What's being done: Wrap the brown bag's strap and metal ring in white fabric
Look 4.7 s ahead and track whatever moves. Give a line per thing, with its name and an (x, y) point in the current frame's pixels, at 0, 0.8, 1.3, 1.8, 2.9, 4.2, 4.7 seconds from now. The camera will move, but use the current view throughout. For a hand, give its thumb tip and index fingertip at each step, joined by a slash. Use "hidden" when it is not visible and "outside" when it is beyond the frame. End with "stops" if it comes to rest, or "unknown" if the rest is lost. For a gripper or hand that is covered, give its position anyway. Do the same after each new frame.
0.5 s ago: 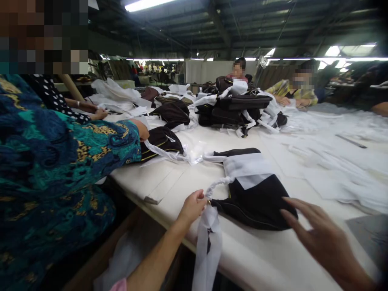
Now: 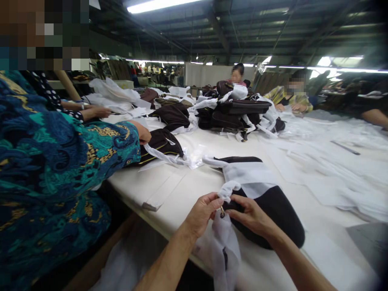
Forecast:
small white fabric sheet: (327, 260) (327, 260) (327, 260) (327, 260) (307, 215) (232, 188) (232, 192)
left hand: (222, 201)/(226, 198) (234, 207)/(243, 198) (242, 212)/(244, 206) (235, 209)/(232, 200) (230, 200)/(231, 194) (234, 195)/(226, 190) (235, 199)/(232, 194)
right hand: (229, 211)/(225, 204) (243, 226)/(245, 221) (244, 220)/(246, 207) (232, 219)/(231, 202) (319, 217)/(309, 207) (238, 186)/(229, 185) (236, 200)/(241, 196)

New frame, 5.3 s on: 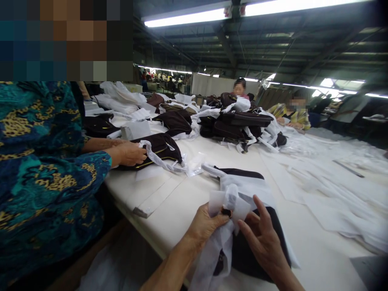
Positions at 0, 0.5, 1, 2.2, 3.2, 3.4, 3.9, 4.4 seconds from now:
small white fabric sheet: (229, 205) (227, 202) (229, 204) (224, 205) (223, 211) (224, 211) (225, 215) (225, 211)
left hand: (232, 215)/(231, 207) (232, 219)/(231, 211) (231, 214)/(230, 208) (230, 219)/(230, 209) (233, 227)/(235, 222) (234, 224)/(234, 223) (229, 225)/(231, 211) (229, 222)/(227, 209)
right hand: (243, 223)/(251, 199) (246, 220)/(242, 223) (227, 230)/(238, 212) (251, 224)/(240, 220) (229, 214)/(214, 184) (230, 216)/(216, 189) (226, 211)/(226, 211) (231, 212)/(226, 208)

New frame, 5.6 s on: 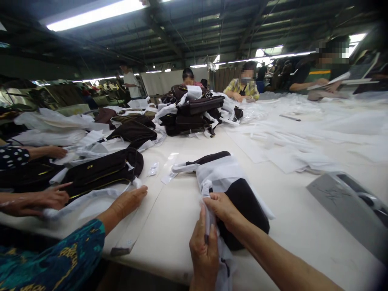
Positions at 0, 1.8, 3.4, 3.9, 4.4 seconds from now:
dark brown handbag with strap and metal ring: (232, 198) (208, 171) hidden (232, 199) (227, 199)
left hand: (210, 229)/(204, 209) (121, 196)/(129, 197) unknown

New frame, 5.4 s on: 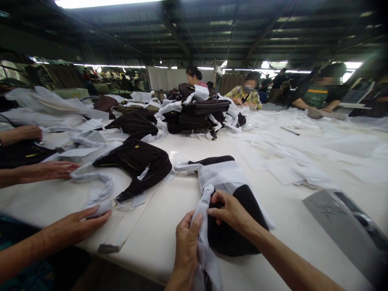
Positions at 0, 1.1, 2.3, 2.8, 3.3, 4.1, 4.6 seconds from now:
small white fabric sheet: (202, 212) (202, 208) (201, 218) (200, 222) (200, 217) (194, 223) (196, 228)
left hand: (202, 215)/(203, 211) (204, 209)/(207, 215) (204, 221)/(203, 212) (203, 224)/(199, 216) (205, 221)/(202, 217) (199, 226)/(200, 213) (199, 222)/(200, 214)
right hand: (209, 211)/(214, 206) (208, 203)/(208, 211) (213, 225)/(208, 218) (214, 225)/(209, 220) (210, 228)/(204, 222) (204, 227)/(194, 223) (201, 221)/(187, 227)

